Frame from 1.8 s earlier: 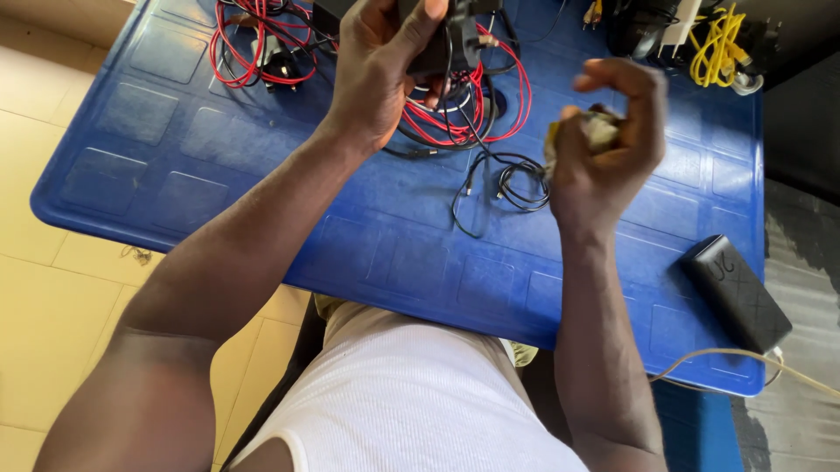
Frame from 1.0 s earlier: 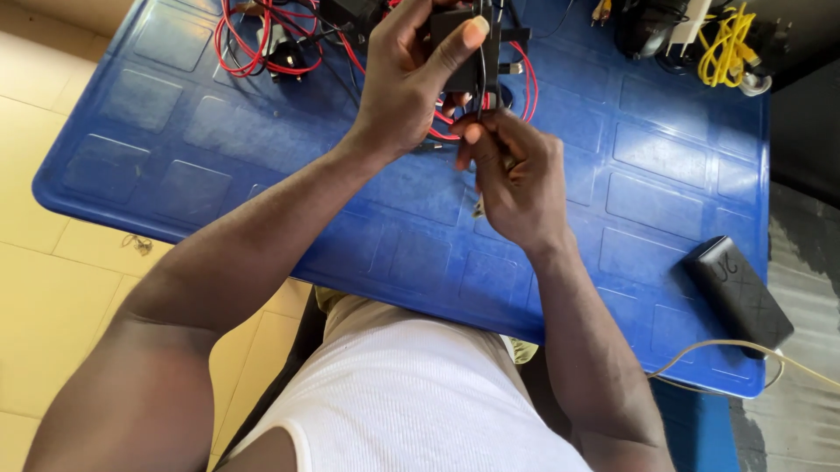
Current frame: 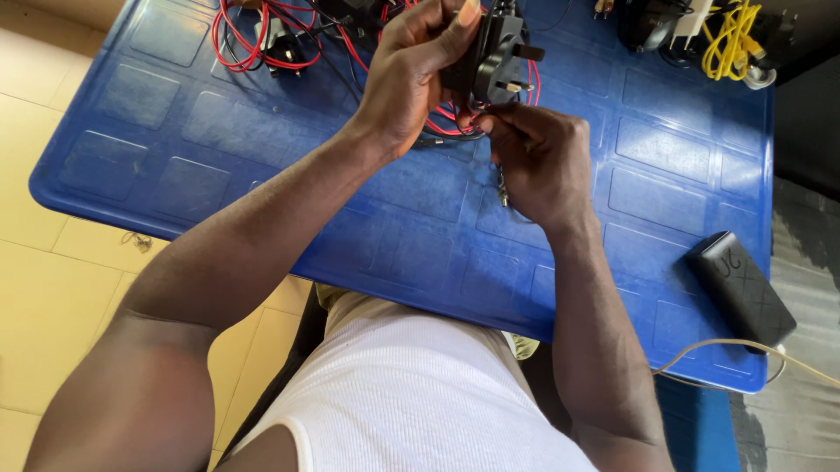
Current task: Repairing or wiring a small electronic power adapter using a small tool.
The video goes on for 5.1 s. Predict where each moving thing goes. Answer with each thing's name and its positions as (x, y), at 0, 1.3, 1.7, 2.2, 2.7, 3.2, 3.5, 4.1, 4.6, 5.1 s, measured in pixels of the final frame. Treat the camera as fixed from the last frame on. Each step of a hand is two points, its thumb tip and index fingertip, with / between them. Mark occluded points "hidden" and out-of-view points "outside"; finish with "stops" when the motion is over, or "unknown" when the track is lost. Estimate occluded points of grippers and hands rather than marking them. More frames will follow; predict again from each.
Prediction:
black power adapter with cord: (488, 59) (493, 77) (494, 100) (492, 123) (488, 130) (488, 117) (491, 104) (492, 91) (494, 82) (481, 66)
small crumpled rag: hidden hidden hidden hidden hidden (557, 140) (560, 139) (561, 137) (563, 137) (531, 150)
left hand: (460, 7)/(477, 38) (470, 19)/(498, 80) (487, 36)/(493, 92) (508, 68)/(492, 106) (519, 111)/(504, 100) (517, 133)/(494, 100) (519, 121)/(501, 69) (516, 115)/(502, 55) (521, 107)/(502, 48) (511, 73)/(478, 24)
right hand: (488, 122)/(481, 119) (497, 120)/(507, 117) (512, 130)/(514, 123) (513, 134)/(514, 120) (530, 132)/(530, 119) (540, 126)/(533, 115) (537, 120)/(535, 109) (540, 110)/(534, 103) (535, 105)/(538, 105) (506, 129)/(505, 126)

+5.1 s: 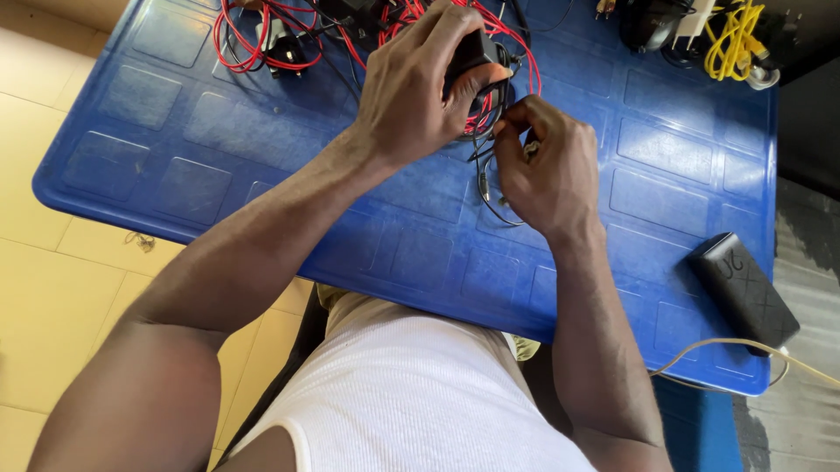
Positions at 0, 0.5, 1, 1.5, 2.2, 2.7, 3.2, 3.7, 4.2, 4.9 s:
black power adapter with cord: (478, 66) (476, 66) (474, 70) (474, 69) (468, 64) (470, 64) (480, 67) (479, 70) (478, 69) (457, 38)
small crumpled rag: (529, 149) (518, 153) (511, 155) (513, 153) (510, 154) (507, 156) (508, 156) (510, 158) (512, 156) (533, 157)
left hand: (508, 72)/(475, 23) (508, 73)/(479, 23) (506, 68)/(473, 34) (502, 60)/(469, 42) (497, 55)/(467, 34) (492, 47)/(465, 38) (481, 29)/(470, 36) (481, 32)/(486, 38) (484, 31)/(491, 52) outside/(453, 36)
right hand: (503, 129)/(503, 126) (496, 138)/(501, 128) (487, 139)/(489, 126) (484, 128)/(494, 126) (481, 131)/(486, 125) (476, 130)/(479, 120) (480, 125)/(481, 124) (480, 126)/(482, 129) (481, 126)/(481, 123) (522, 131)/(498, 103)

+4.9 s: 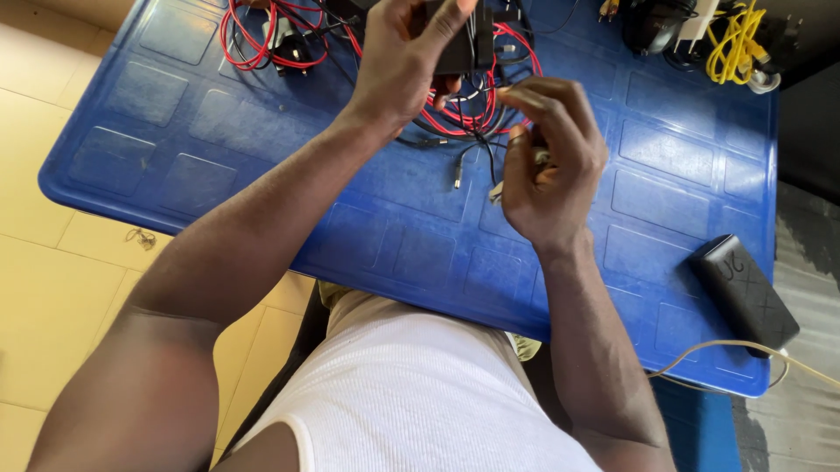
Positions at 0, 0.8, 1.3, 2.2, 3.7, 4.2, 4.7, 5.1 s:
black power adapter with cord: (465, 39) (480, 58) (458, 30) (476, 53) (486, 81) (488, 105) stops
small crumpled rag: (538, 159) (520, 154) (516, 155) (507, 160) (511, 158) hidden hidden hidden
left hand: (465, 1)/(461, 38) (490, 32)/(491, 22) outside/(465, 13) (479, 19)/(491, 25) (493, 37)/(501, 67) (514, 69)/(504, 104) (518, 78)/(507, 108) (519, 78)/(511, 105)
right hand: (528, 132)/(504, 105) (491, 119)/(491, 118) (501, 138)/(504, 146) (479, 130)/(475, 104) (485, 142)/(481, 130) (493, 150)/(492, 132) (492, 151)/(493, 134) (506, 149)/(503, 123)

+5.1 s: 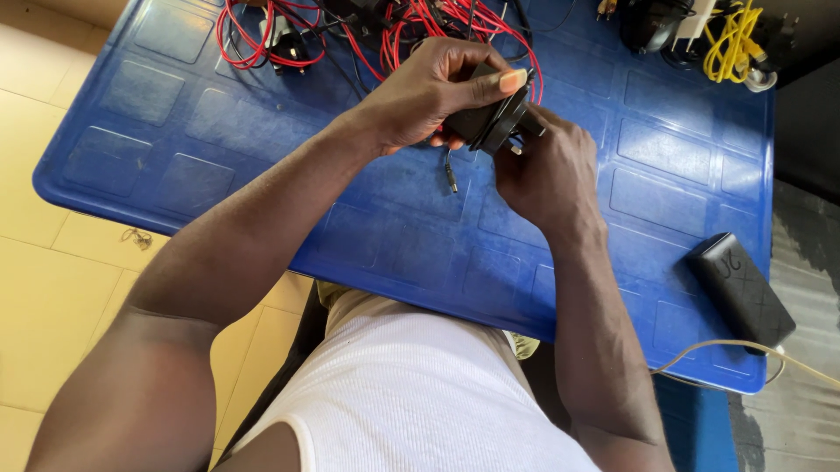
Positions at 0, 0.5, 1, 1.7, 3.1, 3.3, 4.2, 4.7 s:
black power adapter with cord: (488, 110) (486, 121) (482, 153) (482, 132) (492, 87) (486, 85) (487, 67) (476, 58)
small crumpled rag: hidden (551, 140) (587, 127) (606, 125) (569, 144) (568, 142) (556, 145) (525, 153)
left hand: (518, 78)/(509, 105) (515, 90)/(511, 110) (524, 144)/(500, 155) (518, 113)/(518, 112) (525, 103)/(513, 57) (526, 104)/(507, 57) (509, 68)/(505, 44) (485, 46)/(477, 18)
right hand: (504, 149)/(501, 123) (529, 125)/(530, 108) (565, 102)/(563, 89) (579, 88)/(580, 81) (540, 97)/(533, 97) (537, 95)/(532, 93) (522, 99)/(524, 105) (488, 119)/(489, 127)

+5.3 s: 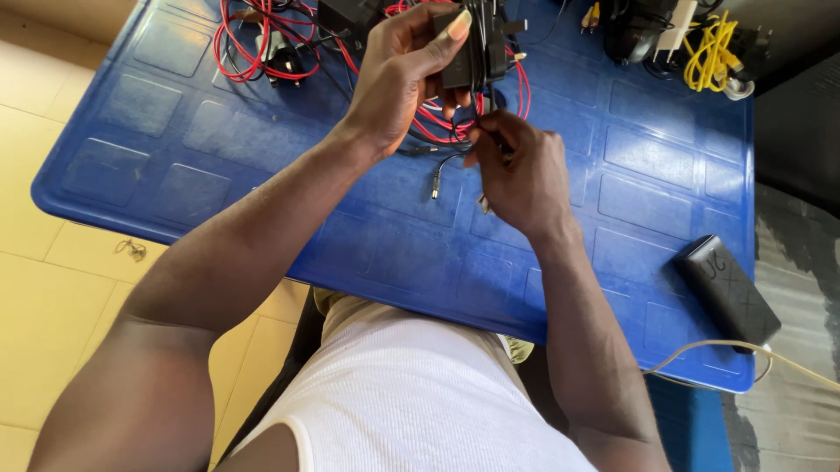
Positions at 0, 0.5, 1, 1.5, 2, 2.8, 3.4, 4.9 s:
black power adapter with cord: (470, 50) (482, 83) (488, 111) (486, 106) (483, 110) (483, 123) (483, 125) (486, 131)
small crumpled rag: (507, 160) hidden hidden hidden hidden hidden hidden (542, 144)
left hand: (460, 22)/(477, 26) (476, 53)/(499, 60) (495, 79)/(508, 88) (493, 75)/(505, 80) (493, 80)/(502, 88) (494, 98)/(509, 97) (498, 96)/(508, 106) (501, 111)/(511, 108)
right hand: (476, 131)/(474, 129) (485, 135)/(487, 130) (502, 145)/(498, 123) (511, 143)/(506, 105) (516, 141)/(502, 98) (512, 142)/(503, 102) (513, 152)/(500, 120) (523, 136)/(510, 123)

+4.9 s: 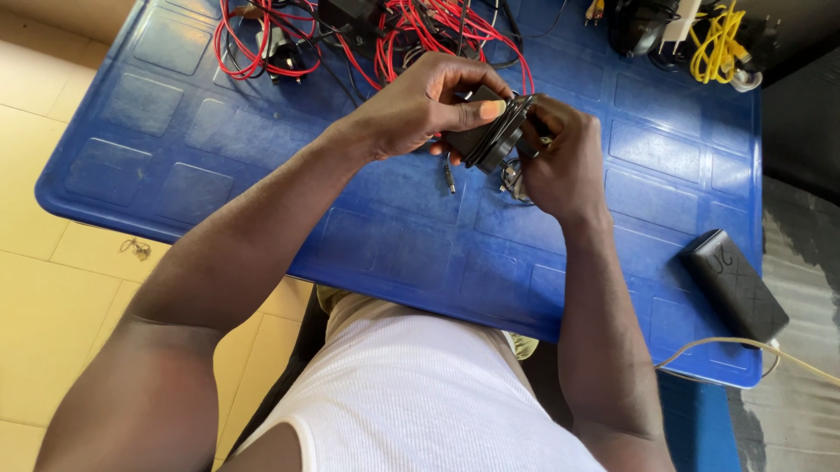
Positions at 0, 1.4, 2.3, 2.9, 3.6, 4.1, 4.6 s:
small crumpled rag: (543, 142) (559, 132) (594, 129) stops
left hand: (502, 109)/(512, 106) (505, 136)/(518, 116) (506, 138)/(510, 111) (506, 147)/(509, 114) stops
right hand: (524, 135)/(511, 121) (528, 105)/(528, 101) (559, 81)/(567, 93) stops

